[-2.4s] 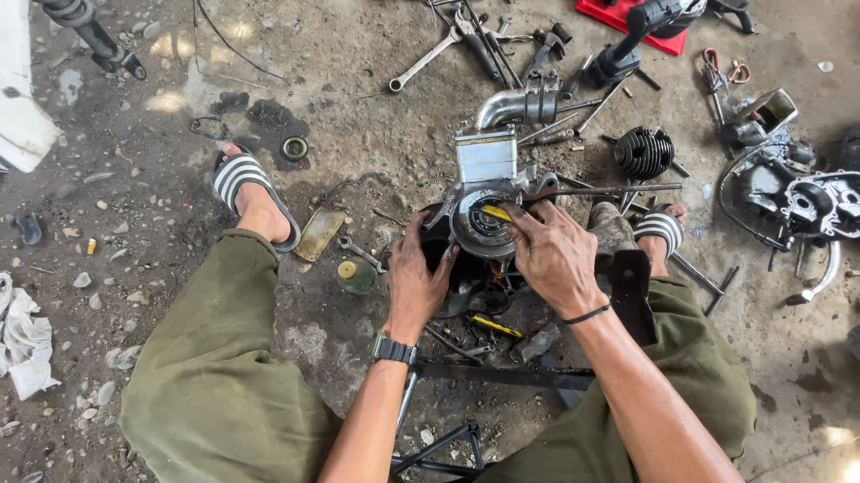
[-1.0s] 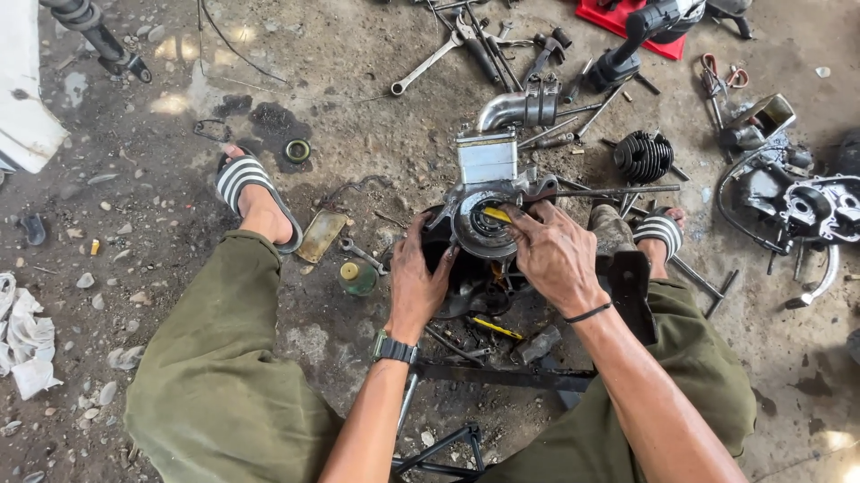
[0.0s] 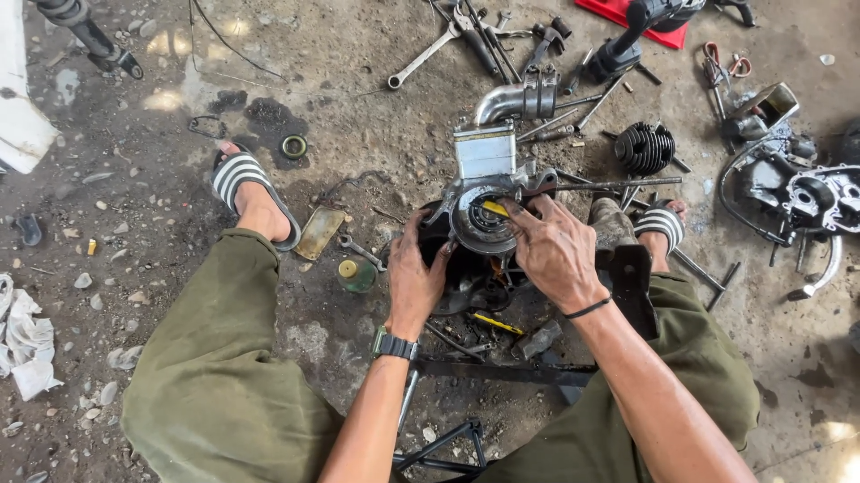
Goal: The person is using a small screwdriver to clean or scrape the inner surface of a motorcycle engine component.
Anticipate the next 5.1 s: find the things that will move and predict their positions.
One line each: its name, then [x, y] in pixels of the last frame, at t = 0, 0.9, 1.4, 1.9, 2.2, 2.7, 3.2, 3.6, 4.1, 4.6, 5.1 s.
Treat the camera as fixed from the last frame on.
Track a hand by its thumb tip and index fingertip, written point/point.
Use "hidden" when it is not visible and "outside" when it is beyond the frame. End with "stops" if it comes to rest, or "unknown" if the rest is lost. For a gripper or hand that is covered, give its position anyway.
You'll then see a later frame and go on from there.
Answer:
small yellow-handled scraping tool: [497, 209] [497, 209] [490, 210] [491, 221] [513, 222] [525, 232] [503, 216] [493, 225] [491, 227] [483, 226] [484, 225]
left hand: [453, 248]/[426, 215] [450, 248]/[424, 214] [450, 247]/[423, 213] [459, 249]/[422, 212] [460, 228]/[424, 194] [466, 207]/[446, 185] [471, 226]/[447, 170] [463, 232]/[440, 181] [467, 224]/[442, 179] stops
right hand: [512, 219]/[507, 209] [514, 221]/[501, 203] [513, 220]/[494, 209] [507, 225]/[497, 220] [522, 234]/[517, 217] [535, 242]/[524, 221] [518, 230]/[509, 214] [502, 231]/[501, 219] [500, 235]/[496, 224] [497, 233]/[489, 223] [497, 234]/[488, 222]

